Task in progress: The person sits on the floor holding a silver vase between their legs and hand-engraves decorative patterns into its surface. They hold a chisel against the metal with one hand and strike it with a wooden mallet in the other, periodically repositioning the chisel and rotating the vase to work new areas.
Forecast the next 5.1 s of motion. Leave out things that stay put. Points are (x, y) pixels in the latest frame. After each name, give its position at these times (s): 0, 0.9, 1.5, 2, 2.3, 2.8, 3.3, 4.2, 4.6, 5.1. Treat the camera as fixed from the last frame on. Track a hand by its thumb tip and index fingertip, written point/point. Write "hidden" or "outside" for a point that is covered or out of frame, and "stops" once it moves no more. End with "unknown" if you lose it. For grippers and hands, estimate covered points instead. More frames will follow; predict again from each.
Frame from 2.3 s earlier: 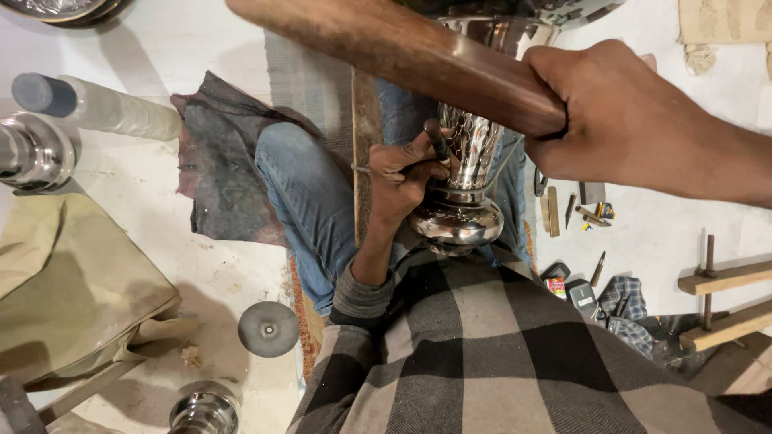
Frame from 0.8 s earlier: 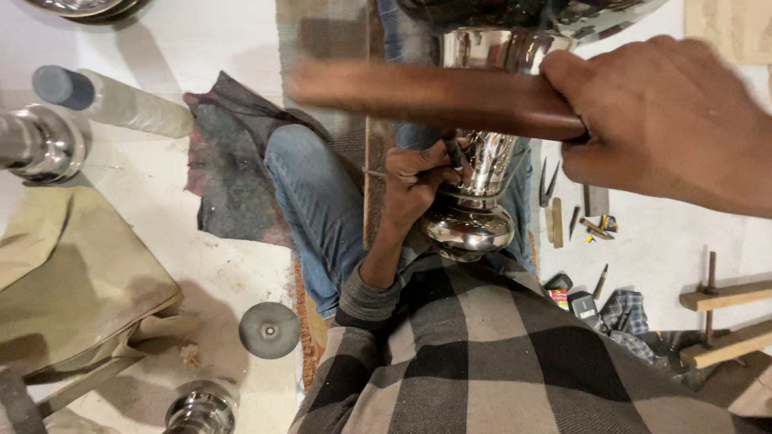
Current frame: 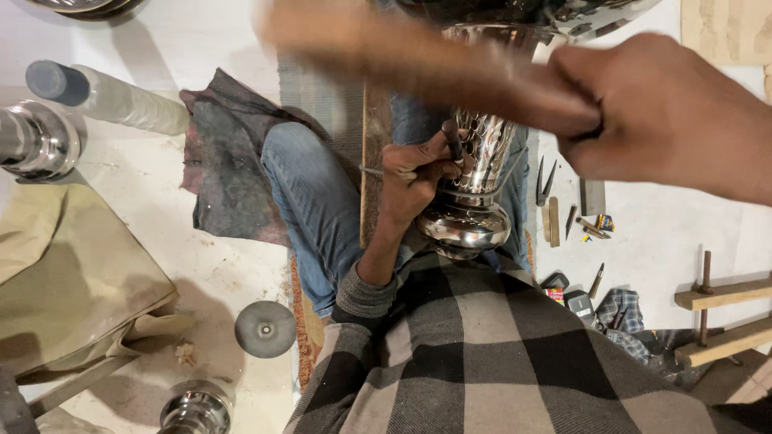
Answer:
wooden mallet stick: (434, 70) (430, 96) (422, 87) (401, 62) (441, 96) (395, 69) (434, 108) (457, 100) (645, 116) (559, 210)
small dark engraving chisel: (454, 142) (438, 142) (441, 142) (442, 146) (446, 145) (441, 145) (442, 151) (444, 146) (496, 128) (529, 189)
left hand: (448, 155)/(460, 138) (439, 157)/(449, 139) (443, 156)/(449, 130) (444, 157)/(449, 124) (450, 155)/(451, 131) (454, 159)/(458, 134) (452, 155)/(449, 125) (447, 152)/(443, 131) (488, 143)/(505, 116) (495, 164)/(536, 175)
right hand: (583, 148)/(579, 98) (554, 157)/(541, 124) (552, 133)/(536, 86) (551, 128)/(528, 80) (561, 124)/(542, 79) (555, 135)/(536, 82) (563, 138)/(545, 71) (596, 133)/(571, 81) (529, 181)/(539, 166) (508, 229)/(519, 226)

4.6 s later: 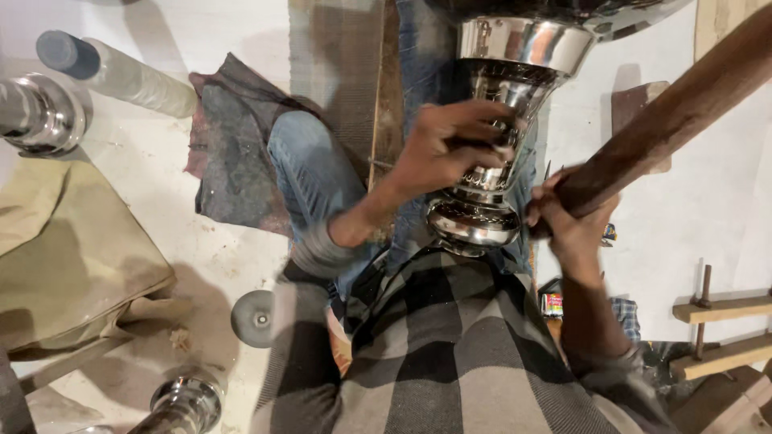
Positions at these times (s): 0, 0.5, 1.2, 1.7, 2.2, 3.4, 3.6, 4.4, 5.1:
wooden mallet stick: (657, 123) (564, 214) (634, 313) (585, 272) (611, 317) (641, 263) (642, 240) (736, 188) (686, 206)
small dark engraving chisel: (507, 128) (536, 191) (525, 216) (526, 218) (523, 216) (523, 195) (522, 185) (495, 161) (368, 104)
left hand: (497, 143)/(516, 116) (503, 165)/(543, 177) (504, 176)/(533, 200) (497, 180)/(531, 195) (488, 171)/(531, 194) (483, 154)/(532, 177) (478, 157)/(523, 168) (470, 151)/(504, 151) (393, 126)/(384, 97)
right hand: (536, 183)/(547, 168) (511, 231)/(522, 229) (572, 240)/(582, 256) (568, 252)/(576, 255) (565, 240)/(574, 247) (613, 244)/(640, 239) (631, 249)/(651, 236) (660, 229)/(671, 226) (555, 193)/(586, 192)

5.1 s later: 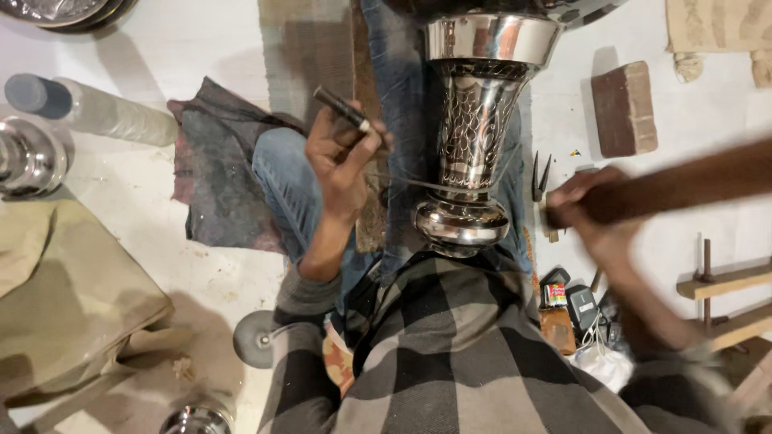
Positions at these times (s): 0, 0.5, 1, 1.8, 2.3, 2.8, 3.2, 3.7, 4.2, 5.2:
wooden mallet stick: (675, 184) (549, 186) (520, 199) (541, 219) (594, 214) (561, 192) (563, 172) (560, 210) (590, 156) (580, 135)
small dark engraving chisel: (347, 113) (510, 147) (472, 186) (485, 196) (497, 192) (505, 188) (507, 180) (500, 165) (493, 161) (469, 156)
left hand: (374, 133)/(363, 105) (469, 153)/(513, 132) (430, 162)/(478, 171) (454, 167)/(487, 187) (463, 168)/(495, 183) (469, 162)/(502, 177) (469, 159)/(499, 166) (455, 155)/(495, 158) (438, 153)/(492, 150) (419, 158)/(457, 149)
right hand: (544, 184)/(575, 180) (477, 225)/(496, 206) (456, 228)/(486, 209) (474, 209)/(503, 202) (498, 192)/(522, 187) (500, 204)/(525, 204) (518, 215)/(538, 214) (517, 231)/(533, 205) (537, 192)/(551, 189) (567, 191)/(587, 169)

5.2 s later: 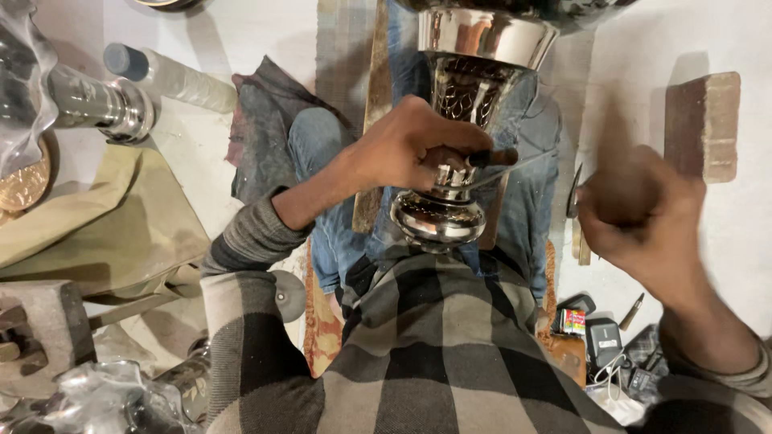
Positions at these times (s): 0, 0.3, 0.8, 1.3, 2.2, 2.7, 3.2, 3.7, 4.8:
wooden mallet stick: (615, 151) (595, 202) (530, 103) (474, 112) (434, 100) (429, 117) (425, 99) (579, 104) (400, 97)
small dark engraving chisel: (489, 158) (406, 102) (464, 138) hidden hidden hidden hidden (310, 114) (371, 152)
left hand: (437, 153)/(476, 149) (431, 127)/(429, 99) (425, 169)/(453, 123) (419, 172)/(441, 135) (416, 171)/(442, 130) (418, 177)/(441, 133) (409, 181)/(442, 137) (348, 129)/(319, 103) (389, 117)/(387, 121)
right hand: (590, 211)/(615, 190) (495, 198)/(513, 190) (540, 190)/(567, 178) (594, 180)/(596, 127) (551, 159)/(576, 117) (563, 167)/(581, 124) (560, 170)/(574, 130) (529, 181)/(547, 175) (545, 160)/(554, 109)

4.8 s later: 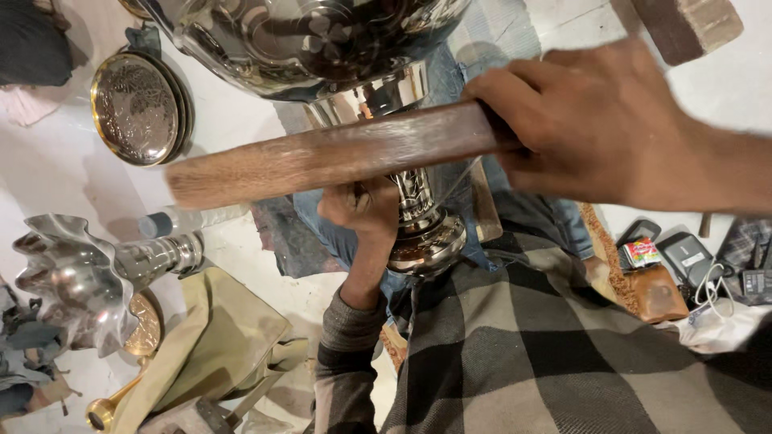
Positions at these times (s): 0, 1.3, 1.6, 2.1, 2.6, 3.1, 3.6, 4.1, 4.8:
wooden mallet stick: (350, 153) (282, 179) (304, 169) (275, 180) (278, 176) (281, 175) (299, 188) (324, 173) (340, 154)
left hand: (360, 160)/(359, 165) (351, 162)/(357, 182) (355, 161)/(360, 167) (356, 170)/(350, 178) (358, 163)/(361, 164) (359, 166)/(362, 169) (375, 169)/(356, 165) (369, 174)/(376, 182) (370, 174)/(378, 186)
right hand: (506, 137)/(487, 91) (450, 133)/(449, 94) (446, 118)/(449, 84) (469, 140)/(444, 95) (459, 130)/(457, 96) (460, 128)/(462, 96) (479, 155)/(469, 101) (470, 128)/(483, 92) (489, 138)/(484, 93)

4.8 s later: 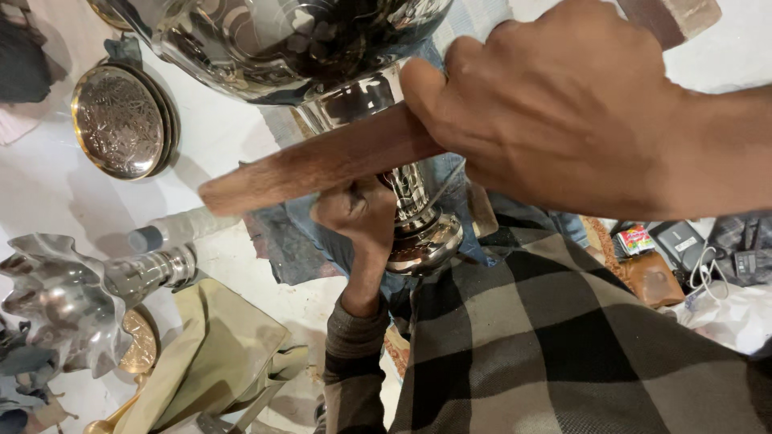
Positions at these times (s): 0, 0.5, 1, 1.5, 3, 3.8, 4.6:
wooden mallet stick: (332, 157) (296, 187) (274, 191) (332, 179) (268, 180) (342, 165) (339, 162)
left hand: (363, 175)/(371, 187) (363, 179)/(369, 185) (361, 172)/(366, 176) (361, 177)/(366, 180) (376, 174)/(376, 173) (359, 172)/(368, 171) (365, 177)/(372, 163)
right hand: (481, 134)/(474, 89) (465, 141)/(448, 88) (475, 150)/(463, 96) (452, 140)/(464, 87) (477, 160)/(466, 98) (481, 154)/(481, 95) (479, 143)/(468, 94)

